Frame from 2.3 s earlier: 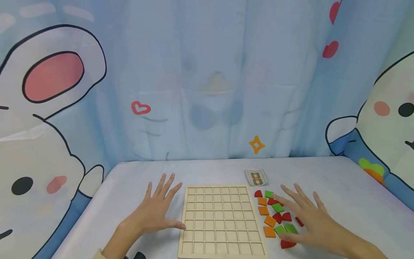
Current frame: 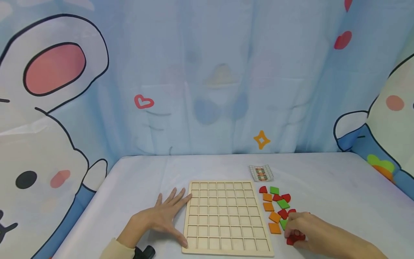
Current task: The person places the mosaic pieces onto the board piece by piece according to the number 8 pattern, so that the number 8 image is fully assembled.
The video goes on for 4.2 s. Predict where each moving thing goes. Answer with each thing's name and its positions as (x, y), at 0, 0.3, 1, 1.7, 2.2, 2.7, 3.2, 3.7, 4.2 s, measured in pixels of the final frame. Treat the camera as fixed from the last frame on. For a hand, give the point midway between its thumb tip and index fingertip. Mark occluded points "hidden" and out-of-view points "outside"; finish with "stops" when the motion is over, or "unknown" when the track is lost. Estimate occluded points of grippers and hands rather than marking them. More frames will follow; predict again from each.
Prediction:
red quarter-circle mosaic piece: (291, 240) (291, 240) (290, 242) (278, 234) (236, 201) (215, 191) stops
right hand: (296, 240) (295, 239) (294, 240) (284, 232) (244, 200) (226, 188) stops

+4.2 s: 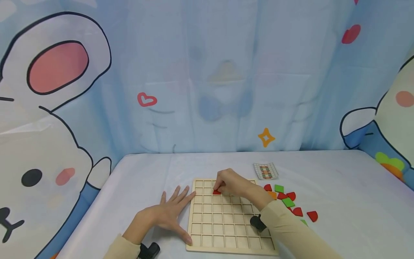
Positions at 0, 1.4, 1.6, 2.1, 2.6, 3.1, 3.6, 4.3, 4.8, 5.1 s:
orange square mosaic piece: (279, 227) (279, 227) (279, 227) (278, 227) (280, 228) (278, 224) (253, 200) (227, 190) stops
right hand: (227, 188) (283, 227) (283, 228) (284, 226) (286, 227) (285, 224) (260, 199) (235, 186) stops

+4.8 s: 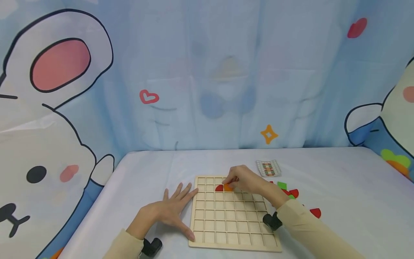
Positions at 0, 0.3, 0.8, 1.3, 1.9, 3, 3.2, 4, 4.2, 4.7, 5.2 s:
red quarter-circle mosaic piece: hidden hidden hidden hidden hidden (291, 209) (291, 208) (291, 208) (292, 208) (291, 207) (276, 197)
right hand: (236, 184) (236, 183) (236, 183) (237, 183) (247, 183) (297, 208) (296, 207) (296, 205) (297, 205) (296, 204) (282, 195)

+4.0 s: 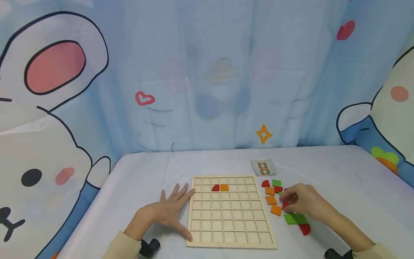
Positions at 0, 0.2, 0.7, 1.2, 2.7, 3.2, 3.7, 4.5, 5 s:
red quarter-circle mosaic piece: (286, 205) (286, 205) (285, 204) (271, 195) (233, 186) stops
right hand: (290, 203) (291, 203) (291, 202) (277, 193) (241, 184) (241, 185) (242, 185) (242, 184) (255, 186)

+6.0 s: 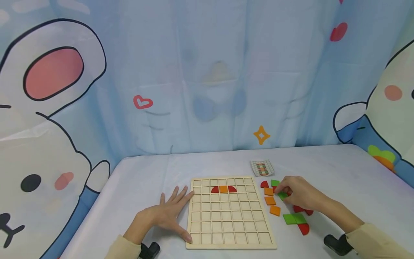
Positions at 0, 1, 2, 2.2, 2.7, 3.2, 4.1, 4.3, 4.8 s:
green square mosaic piece: (283, 194) (283, 198) (277, 194) (267, 189) (227, 190) (215, 196) stops
right hand: (288, 195) (289, 196) (283, 191) (273, 187) (235, 188) (223, 191) stops

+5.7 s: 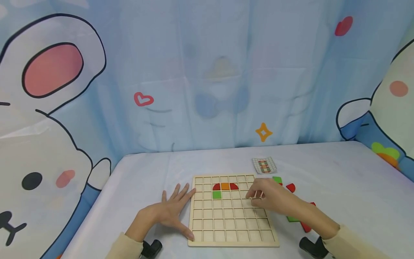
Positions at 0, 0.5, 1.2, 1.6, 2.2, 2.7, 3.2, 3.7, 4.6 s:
green square mosaic piece: (292, 219) (291, 217) (290, 214) (290, 214) (291, 214) (283, 205) (253, 193) (236, 193) (235, 194)
right hand: (258, 200) (288, 211) (292, 210) (293, 211) (294, 212) (289, 205) (261, 192) (244, 190) (243, 191)

